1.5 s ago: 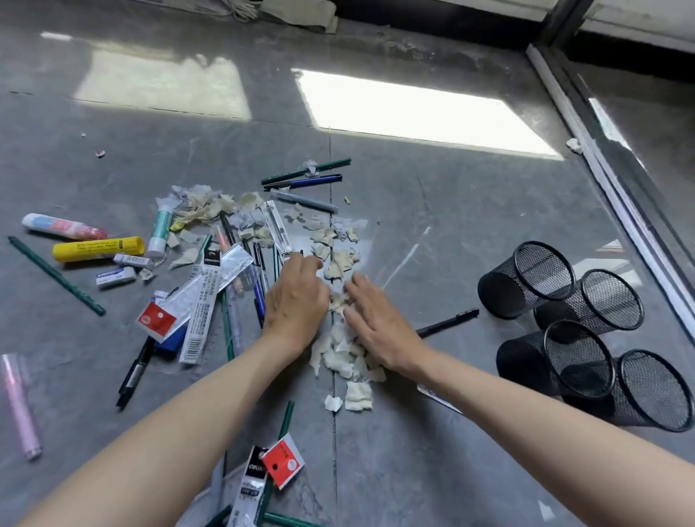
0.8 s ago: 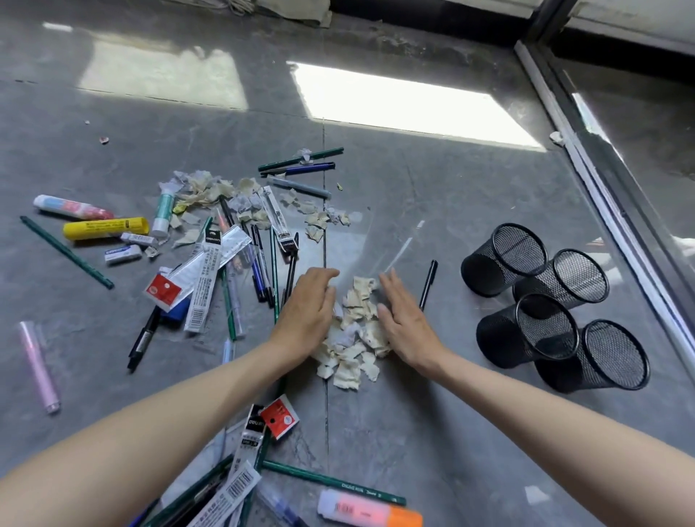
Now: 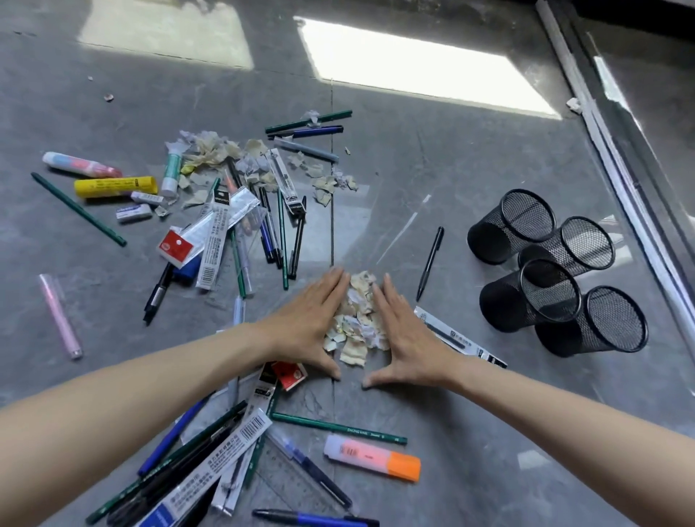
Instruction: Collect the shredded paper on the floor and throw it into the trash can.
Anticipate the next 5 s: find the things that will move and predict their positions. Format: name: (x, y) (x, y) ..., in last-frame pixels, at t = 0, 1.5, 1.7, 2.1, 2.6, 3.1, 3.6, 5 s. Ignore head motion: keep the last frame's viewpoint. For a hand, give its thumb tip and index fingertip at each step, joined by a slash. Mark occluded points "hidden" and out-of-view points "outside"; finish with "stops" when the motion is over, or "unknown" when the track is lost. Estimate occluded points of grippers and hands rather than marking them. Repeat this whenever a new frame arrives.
bunch of shredded paper: (356, 323) (371, 284) (368, 264) (236, 164) (16, 290) outside outside outside
left hand: (345, 376)/(349, 271) (372, 295)/(388, 290) (374, 283)/(380, 279) (228, 205)/(245, 209) outside outside outside (199, 267)/(214, 235)
right hand: (357, 383)/(375, 280) (371, 265)/(358, 281) (348, 262)/(342, 273) (206, 204)/(168, 191) outside outside outside (276, 284)/(265, 254)

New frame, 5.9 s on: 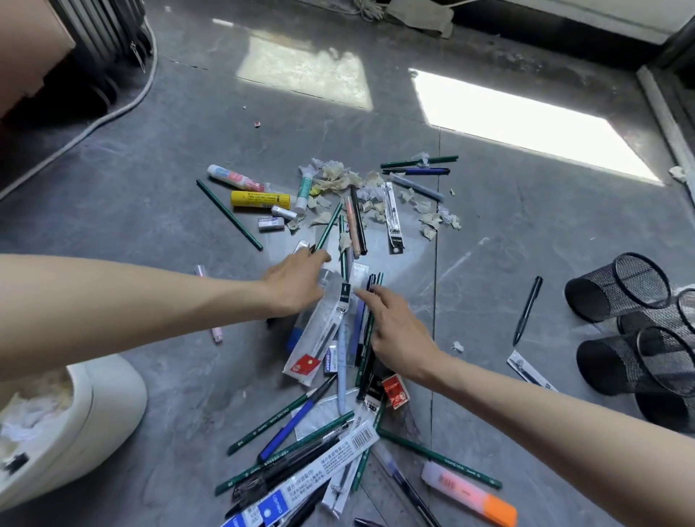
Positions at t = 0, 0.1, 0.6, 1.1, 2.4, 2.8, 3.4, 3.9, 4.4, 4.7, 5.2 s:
white refill packet with black top: (331, 326) (345, 337) (340, 349) stops
clear case with blue cap: (304, 321) (303, 329) (291, 356) stops
silver packet with red label: (316, 335) (329, 348) (314, 358) stops
slim black pen: (358, 219) (358, 219) (358, 219) (358, 219) (360, 210) (359, 209) (362, 215) (362, 215) (365, 219) (372, 233) (384, 258)
green pencil: (328, 227) (328, 227) (328, 227) (313, 230) hidden (324, 244) hidden hidden (329, 270) stops
bunch of blue, black and green pens: (366, 321) (366, 332) (369, 351) (379, 349) stops
black click pen: hidden hidden hidden (276, 323) (275, 350) stops
small white and blue eraser: hidden (299, 253) (299, 253) hidden (283, 255) stops
left hand: (322, 288)/(328, 257) (336, 328)/(335, 270) (320, 281)/(323, 293) (298, 276)/(295, 272) (345, 242)/(346, 237) (314, 250)/(318, 228) (337, 256)/(336, 253) (331, 249)/(334, 247) (346, 227)/(357, 213) (361, 223)/(364, 225) (367, 255)/(380, 249)
right hand: (382, 328)/(357, 287) (385, 327)/(355, 275) (404, 304)/(388, 297) (368, 280)/(339, 250) (365, 254)/(370, 246) (359, 253)/(361, 255) (366, 265)/(364, 265) (374, 260)/(371, 256) (399, 244)/(387, 213) (388, 253)/(370, 225) (411, 280)/(393, 249)

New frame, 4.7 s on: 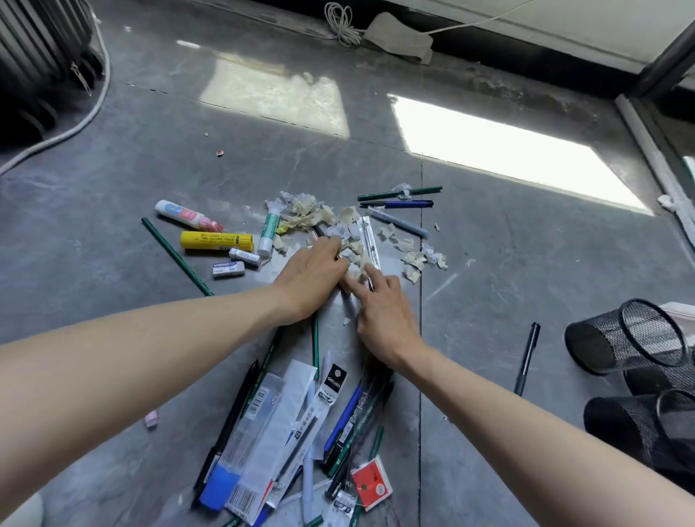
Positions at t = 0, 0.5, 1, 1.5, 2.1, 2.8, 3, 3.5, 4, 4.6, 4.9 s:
white refill packet with black top: (370, 248) (380, 257) (384, 264) (385, 270) (411, 253) (416, 273) (394, 266) (365, 334) (362, 381) (362, 381) (373, 399)
white refill packet with black top: (311, 424) (311, 424) (311, 424) (311, 424) (311, 424) (311, 424) (311, 424) (311, 424) (330, 427) (346, 430) (353, 459)
slim black pen: (346, 280) (360, 311) (347, 370) (347, 370) (347, 370) (347, 370) (347, 370) (349, 360) (350, 350) (341, 363) (336, 371)
left hand: (334, 267)/(338, 269) (340, 307)/(355, 301) (324, 368)/(346, 370) (316, 328)/(344, 317) (315, 304)/(334, 299) (314, 307)/(341, 275) (364, 325)/(379, 260) (387, 344)/(370, 311) (355, 398)/(362, 351) (346, 351)/(325, 339) (345, 365)/(324, 364)
right hand: (365, 302)/(344, 269) (392, 334)/(372, 296) (412, 337)/(399, 331) (412, 341)/(401, 344) (445, 318)/(429, 287) (457, 316)/(446, 268) (444, 321)/(425, 272) (454, 363)/(429, 316) (439, 418)/(455, 418) (398, 318)/(413, 309) (372, 349)/(368, 320)

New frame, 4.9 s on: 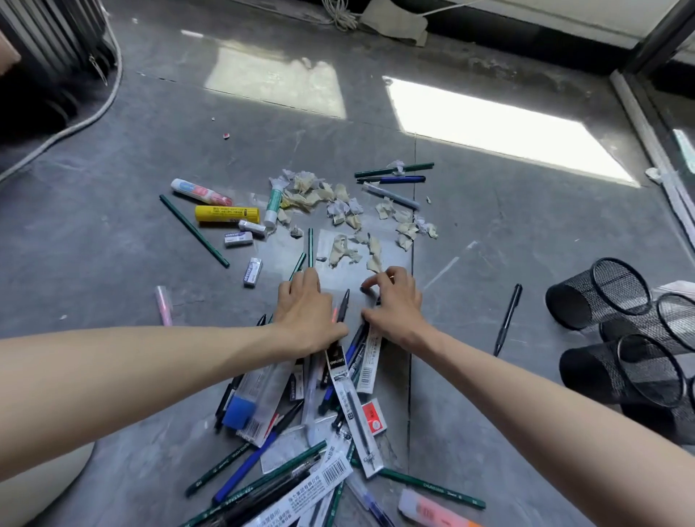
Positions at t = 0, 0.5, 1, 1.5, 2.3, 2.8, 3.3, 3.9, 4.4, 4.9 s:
bunch of shredded paper: (331, 204) (331, 204) (331, 204) (328, 198) (324, 195) (336, 204) (361, 237) (370, 235) stops
white refill packet with black top: (370, 354) (382, 366) (390, 356) stops
green pencil: (311, 252) (311, 252) (311, 252) (306, 296) (324, 286) stops
green and white glue stick: (273, 208) (273, 208) (273, 208) (268, 202) (248, 205) stops
left hand: (343, 319)/(324, 318) (335, 320)/(320, 322) (319, 254)/(308, 232) (258, 243)/(264, 210) (257, 246)/(273, 213) (309, 177)/(287, 155) (359, 200)/(361, 189) (343, 184)/(345, 180) stops
right hand: (367, 307)/(364, 283) (341, 295)/(351, 292) (367, 255)/(374, 260) (311, 252)/(303, 237) (302, 232)/(302, 220) (360, 215)/(365, 200) (372, 199)/(376, 183) (374, 179)/(373, 183) (398, 167)/(395, 171) (421, 160)/(422, 170)

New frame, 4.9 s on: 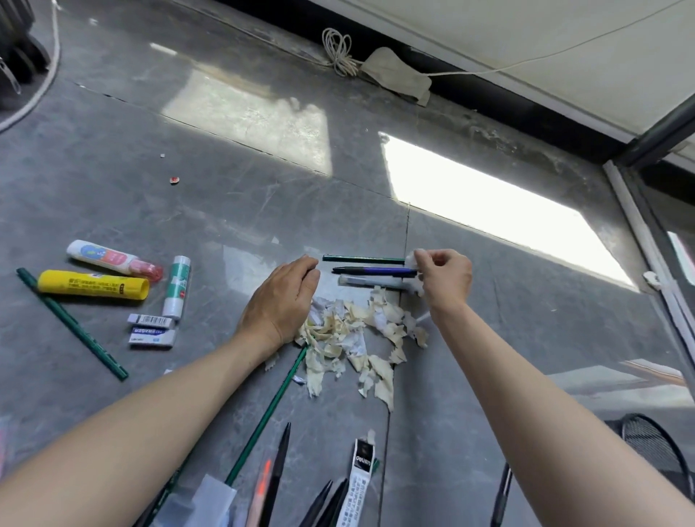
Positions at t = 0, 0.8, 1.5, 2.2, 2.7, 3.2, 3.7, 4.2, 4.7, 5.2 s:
bunch of shredded paper: (350, 335) (383, 370) (357, 374) (424, 398) (431, 409) (425, 410) (420, 451) (444, 433) (443, 397) (431, 397)
white refill packet with black top: (357, 486) (357, 486) (357, 486) (357, 486) outside outside stops
gray-blue pen: (377, 284) (418, 294) (404, 278) stops
green pencil: (267, 414) (267, 414) (267, 414) (280, 433) (283, 415) stops
left hand: (314, 269)/(317, 261) (390, 312)/(392, 329) (303, 345)/(312, 334) (240, 472)/(233, 470) (291, 366)/(289, 340) (406, 370)/(401, 334) (403, 373)/(395, 333) (444, 388)/(447, 368) (447, 368)/(460, 383) (443, 350)/(444, 360)
right hand: (415, 247)/(416, 258) (415, 334)/(405, 333) (374, 342)/(380, 327) (350, 397)/(365, 369) (350, 478)/(362, 383) (432, 332)/(437, 308) (430, 450)/(441, 379) (424, 432)/(467, 395) (462, 381)/(443, 372) (445, 347)/(440, 355)

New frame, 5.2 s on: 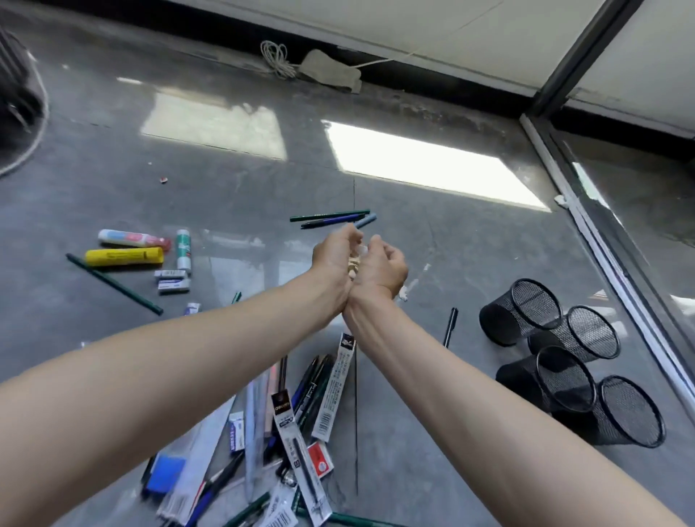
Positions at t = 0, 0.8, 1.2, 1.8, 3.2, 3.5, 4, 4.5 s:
bunch of shredded paper: (355, 264) outside outside outside outside outside hidden hidden
left hand: (362, 240)/(362, 242) outside unknown
right hand: (366, 240)/(361, 244) outside outside outside outside outside outside (354, 342)/(356, 333)

